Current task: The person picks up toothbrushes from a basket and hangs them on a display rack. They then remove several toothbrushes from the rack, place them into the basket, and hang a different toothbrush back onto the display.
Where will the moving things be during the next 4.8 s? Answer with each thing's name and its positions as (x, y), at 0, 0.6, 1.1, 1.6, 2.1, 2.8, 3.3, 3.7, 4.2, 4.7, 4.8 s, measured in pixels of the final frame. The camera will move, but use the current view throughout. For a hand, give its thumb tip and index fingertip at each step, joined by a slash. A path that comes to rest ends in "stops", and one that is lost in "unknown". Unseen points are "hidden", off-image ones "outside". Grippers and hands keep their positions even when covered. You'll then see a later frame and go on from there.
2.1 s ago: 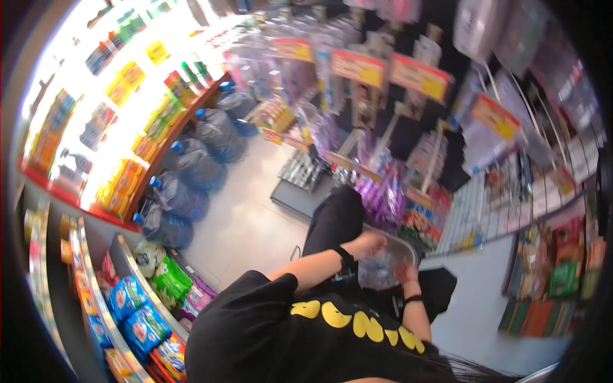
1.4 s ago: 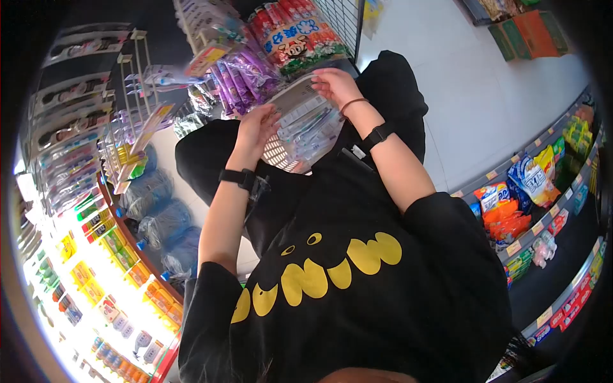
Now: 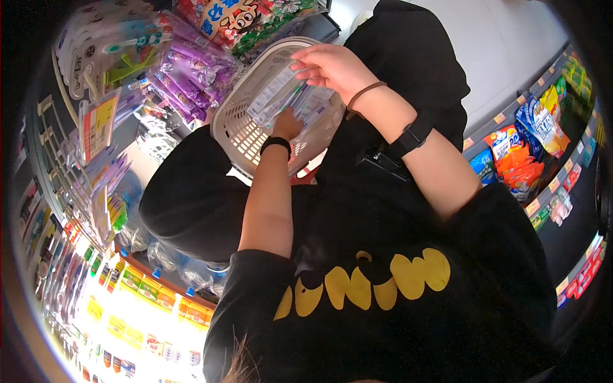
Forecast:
purple toothbrush pack: hidden hidden hidden hidden hidden (261, 158) (266, 138) (245, 89) (266, 104) (191, 77) (196, 62)
pink toothbrush pack: hidden hidden hidden hidden hidden hidden hidden (250, 117) (261, 136) (232, 176) (233, 182)
bunch of green toothbrush packs: hidden hidden hidden hidden hidden (250, 177) (272, 159) (242, 129) (254, 152) (223, 186) (224, 190)
left hand: (302, 121)/(292, 108) (308, 127)/(300, 113) (302, 126)/(297, 115) (309, 128)/(297, 115) (308, 130)/(298, 111) (241, 196)/(247, 154) (232, 187)/(216, 139) (233, 141)/(211, 129) (276, 154)/(287, 116) (228, 184)/(242, 147) (221, 186)/(238, 150)
right hand: (304, 55)/(292, 57) (304, 55)/(295, 59) (301, 61)/(291, 64) (302, 59)/(289, 65) (294, 65)/(282, 67) (296, 167)/(269, 132) (288, 166)/(255, 135) (278, 140)/(250, 125) (319, 170)/(285, 147) (264, 151)/(267, 118) (258, 134)/(264, 99)

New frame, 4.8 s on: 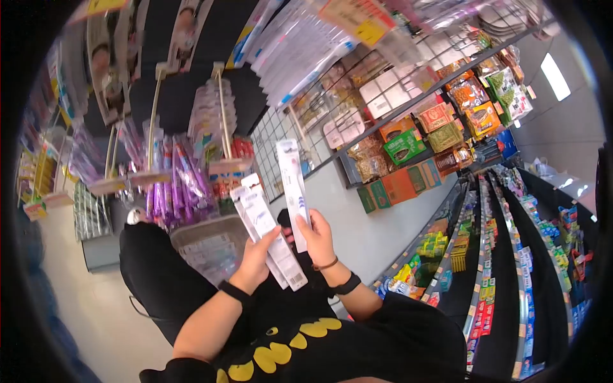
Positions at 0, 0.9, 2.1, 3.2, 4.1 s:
purple toothbrush pack: (294, 194) (370, 106) (303, 74) hidden hidden
pink toothbrush pack: (273, 233) (272, 233) (268, 233) (265, 231) (255, 227)
bunch of green toothbrush packs: (261, 237) (262, 235) (260, 238) (258, 234) (247, 228)
left hand: (279, 227)/(281, 223) (277, 229)/(276, 228) (274, 232)/(273, 229) (275, 233)/(271, 227) (262, 223)/(261, 221)
right hand: (300, 217)/(298, 213) (361, 142)/(376, 120) (300, 103)/(334, 87) (358, 47)/(339, 39) (348, 42)/(329, 40)

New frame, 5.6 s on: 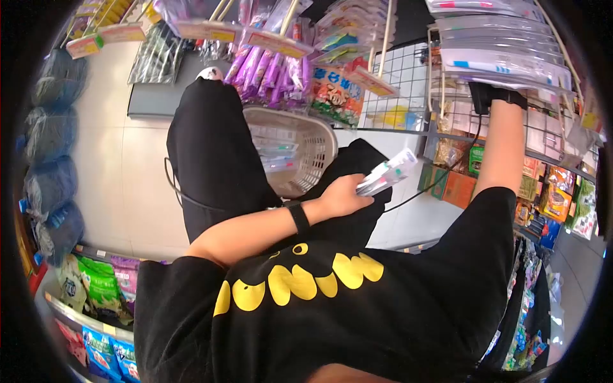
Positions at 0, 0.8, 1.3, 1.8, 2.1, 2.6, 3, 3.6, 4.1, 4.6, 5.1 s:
pink toothbrush pack: (385, 170) (371, 172) (361, 171) (357, 169) (359, 182) (382, 182) (401, 196) (348, 181) (310, 159) (312, 163) (302, 156)
bunch of green toothbrush packs: (385, 178) (367, 178) (354, 170) (348, 167) (350, 180) (374, 182) (392, 199) (333, 184) (298, 156) (301, 160) (290, 156)
left hand: (370, 197)/(362, 186) (371, 190)/(362, 179) (367, 185)/(362, 177) (362, 179)/(359, 174) (364, 192)/(361, 187) (388, 192)/(384, 184) (408, 203)/(404, 194) (355, 192)/(353, 180) (311, 148)/(315, 146) (312, 150)/(315, 144) (314, 147)/(310, 143)
right hand: (509, 46)/(493, 32) (525, 54)/(511, 39) (518, 57)/(505, 42) (507, 129)/(508, 97) (439, 179)/(450, 159) (480, 227)/(484, 218) (519, 347)/(529, 347) (520, 313)/(534, 313) (309, 181)/(326, 147) (324, 182)/(341, 148) (540, 103)/(579, 114)

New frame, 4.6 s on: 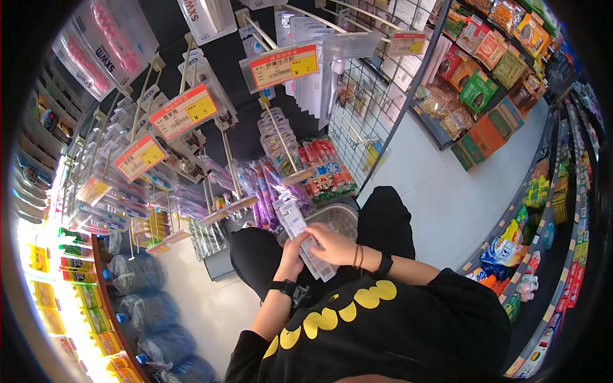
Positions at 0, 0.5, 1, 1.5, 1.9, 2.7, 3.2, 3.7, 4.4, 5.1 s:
pink toothbrush pack: (306, 239) (306, 240) (306, 240) (305, 241) (304, 240) (304, 239) (307, 242) (308, 241) (320, 232) (324, 230)
bunch of green toothbrush packs: (299, 242) (300, 244) (299, 244) (298, 244) (297, 242) (298, 243) (300, 246) (302, 247) (315, 237) (318, 234)
left hand: (305, 233)/(308, 228) (306, 230)/(307, 229) (306, 231)/(306, 229) (306, 232)/(306, 230) (305, 233)/(305, 230) (305, 234)/(308, 232) (308, 234)/(310, 232) (308, 234)/(309, 231) (322, 229)/(325, 226) (308, 223)/(324, 219)
right hand: (315, 245)/(308, 222) (318, 93)/(323, 52) (305, 93)/(318, 53) (310, 90)/(316, 53) (307, 74)/(343, 44) (301, 53)/(319, 39) (300, 53)/(316, 41) (329, 159)/(338, 136) (327, 256)/(329, 226) (330, 251)/(332, 223)

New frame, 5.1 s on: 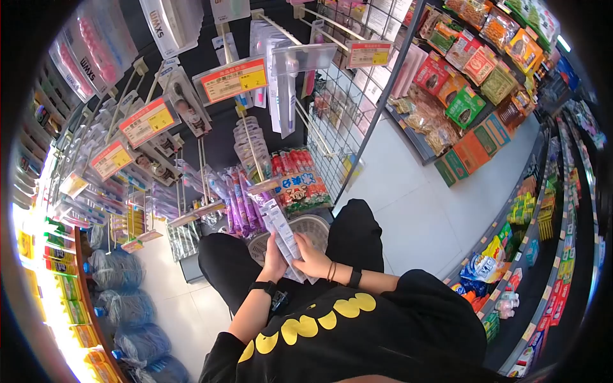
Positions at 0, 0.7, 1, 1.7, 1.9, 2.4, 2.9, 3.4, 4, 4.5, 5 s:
pink toothbrush pack: (288, 239) (288, 238) (287, 238) (287, 239) (293, 230) (320, 137) (307, 103) (306, 135) (311, 161) (318, 169) (315, 151)
bunch of green toothbrush packs: (283, 243) (283, 246) (282, 247) (279, 245) (278, 242) (280, 243) (278, 243) (280, 244) (266, 243) (244, 257) (248, 252)
left hand: (272, 232)/(290, 229) (279, 234)/(293, 233) (281, 235)/(292, 234) (283, 235)/(286, 234) (279, 234)/(281, 234) (287, 241)/(285, 236) (285, 242)/(284, 240) (286, 242)/(285, 239) (272, 241)/(270, 240) (241, 249)/(240, 248) (246, 246)/(245, 244)
right hand: (293, 261)/(297, 234) (294, 258)/(297, 234) (293, 258)/(295, 234) (298, 258)/(298, 237) (303, 248)/(303, 224) (316, 173)/(334, 145) (303, 139)/(317, 110) (323, 144)/(304, 136) (321, 140)/(307, 142) (318, 126)/(303, 127) (319, 120)/(305, 122)

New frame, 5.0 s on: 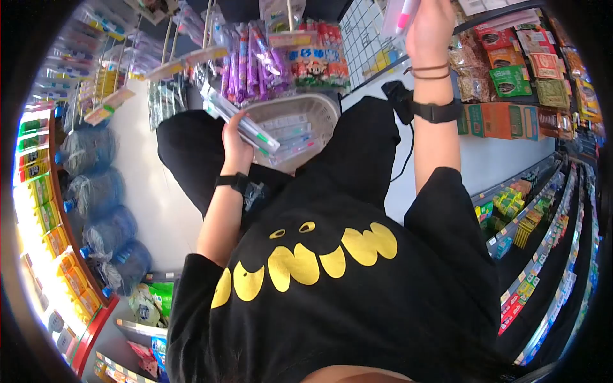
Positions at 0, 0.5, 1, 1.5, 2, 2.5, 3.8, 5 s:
pink toothbrush pack: (402, 13) outside outside stops
bunch of green toothbrush packs: (241, 121) (252, 118) (272, 113) (311, 130) (323, 119) (324, 122) (343, 112) (310, 89)
left hand: (241, 113)/(240, 110) (254, 112)/(252, 111) (281, 114)/(278, 115) (321, 146)/(310, 129) (337, 60)/(337, 51) (541, 132)/(541, 116) (317, 140)/(307, 126) (276, 138)/(286, 125)
right hand: outside outside (353, 58)/(352, 47) (309, 128)/(302, 122) (328, 102)/(324, 103) (327, 106)/(325, 106) (343, 111)/(332, 106) (318, 85)/(305, 72)

